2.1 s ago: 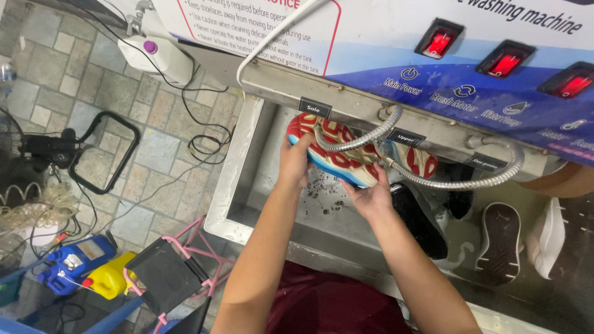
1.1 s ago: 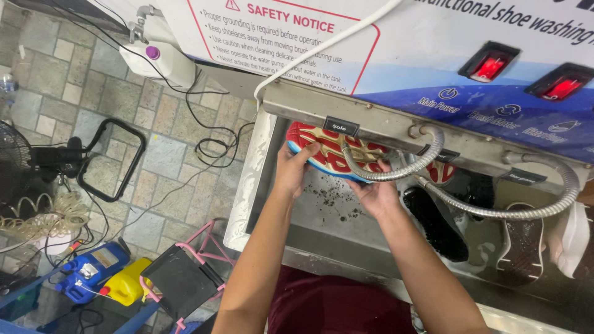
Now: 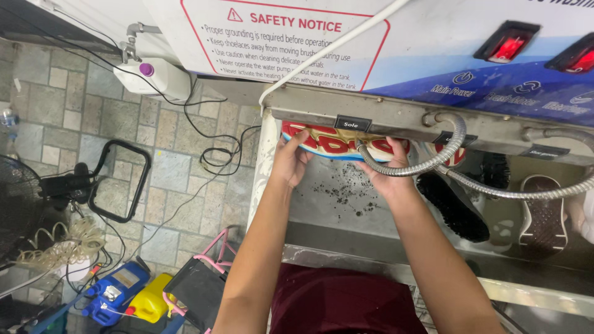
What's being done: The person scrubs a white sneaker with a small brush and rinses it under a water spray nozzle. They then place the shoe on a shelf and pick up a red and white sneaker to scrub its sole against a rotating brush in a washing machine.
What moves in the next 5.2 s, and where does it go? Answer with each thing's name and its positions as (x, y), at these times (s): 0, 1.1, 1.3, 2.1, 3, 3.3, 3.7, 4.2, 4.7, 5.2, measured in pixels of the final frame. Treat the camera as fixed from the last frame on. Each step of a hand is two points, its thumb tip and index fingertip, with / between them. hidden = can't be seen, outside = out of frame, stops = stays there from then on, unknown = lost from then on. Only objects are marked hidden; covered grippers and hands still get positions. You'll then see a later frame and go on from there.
red and white sneaker with blue trim: (342, 146) (341, 161) (337, 156) (325, 145) (324, 143) (324, 147) (339, 160) (349, 185) (344, 176) (328, 160)
left hand: (305, 135)/(305, 124) (296, 144)/(302, 138) (287, 137)/(298, 129) (270, 117)/(287, 115) (269, 120)/(289, 111) (268, 130)/(287, 119) (281, 145)/(298, 135) (347, 168)/(356, 150) (324, 211)/(301, 170) (310, 196)/(272, 147)
right hand: (391, 136)/(376, 135) (405, 144)/(376, 139) (398, 141)/(374, 133) (391, 125)/(365, 123) (390, 128)/(360, 123) (390, 133)/(368, 120) (402, 152)/(389, 142) (352, 200)/(356, 175) (373, 164)/(371, 147) (358, 160)/(356, 141)

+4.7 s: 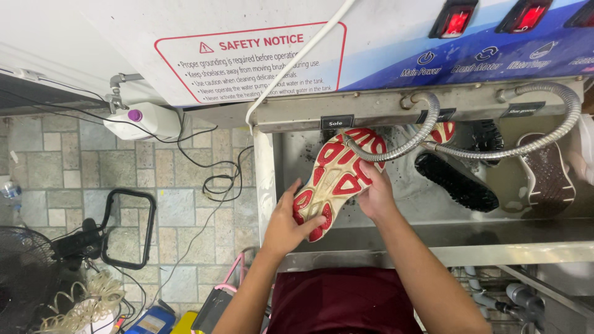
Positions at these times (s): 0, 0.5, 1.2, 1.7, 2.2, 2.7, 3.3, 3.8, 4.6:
red and white sneaker with blue trim: (338, 180) (319, 167) (315, 159) (306, 161) (313, 166) (322, 160) (320, 153) (323, 160) (311, 154)
left hand: (323, 218)/(295, 180) (307, 205)/(262, 163) (291, 185)/(263, 138) (282, 186)/(253, 141) (283, 190)/(259, 143) (299, 181)/(262, 127) (303, 164)/(260, 124) (307, 180)/(265, 129) (292, 174)/(253, 149)
right hand: (364, 164)/(360, 148) (349, 163)/(345, 145) (359, 147)/(347, 144) (351, 155)/(342, 140) (356, 164)/(349, 145) (371, 164)/(353, 153) (374, 145)/(355, 136) (376, 143)/(353, 135) (381, 138)/(363, 128)

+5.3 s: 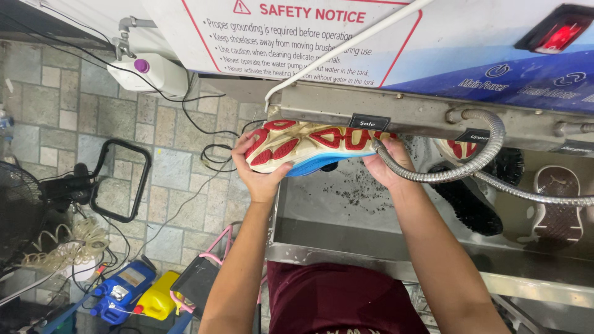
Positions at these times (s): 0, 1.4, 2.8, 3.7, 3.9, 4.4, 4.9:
red and white sneaker with blue trim: (316, 147) (350, 190) (333, 158) (350, 167) (348, 161) (332, 166) (333, 176)
left hand: (291, 165)/(251, 139) (334, 199)/(321, 170) (301, 115)/(315, 115) (309, 128)/(325, 129) (310, 122)/(325, 122) (295, 126)/(314, 125) (307, 145)/(318, 139)
right hand: (385, 140)/(375, 128) (396, 153)/(374, 145) (347, 130)/(324, 124) (360, 140)/(333, 130) (358, 128)/(333, 118) (347, 147)/(326, 136) (352, 173)/(333, 149)

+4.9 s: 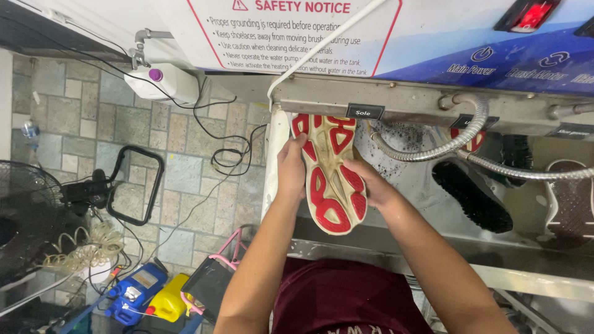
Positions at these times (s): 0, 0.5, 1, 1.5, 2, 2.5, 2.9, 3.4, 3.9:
red and white sneaker with blue trim: (329, 167) (325, 149) (320, 150) (317, 157) (317, 156) (349, 195) (348, 166) (335, 138) (331, 129)
left hand: (302, 137)/(314, 132) (292, 117)/(310, 115) (289, 119)/(302, 117) (304, 132)/(302, 123) (303, 144)/(298, 126) (319, 165)/(317, 141) (305, 152)/(311, 137) (280, 117)/(294, 113) (276, 109)/(286, 105)
right hand: (346, 162)/(329, 141) (344, 156)/(319, 141) (336, 160)/(315, 145) (333, 176)/(315, 151) (337, 179)/(321, 151) (388, 233)/(367, 184) (405, 185)/(396, 166) (395, 133)/(372, 133) (406, 102)/(374, 114)

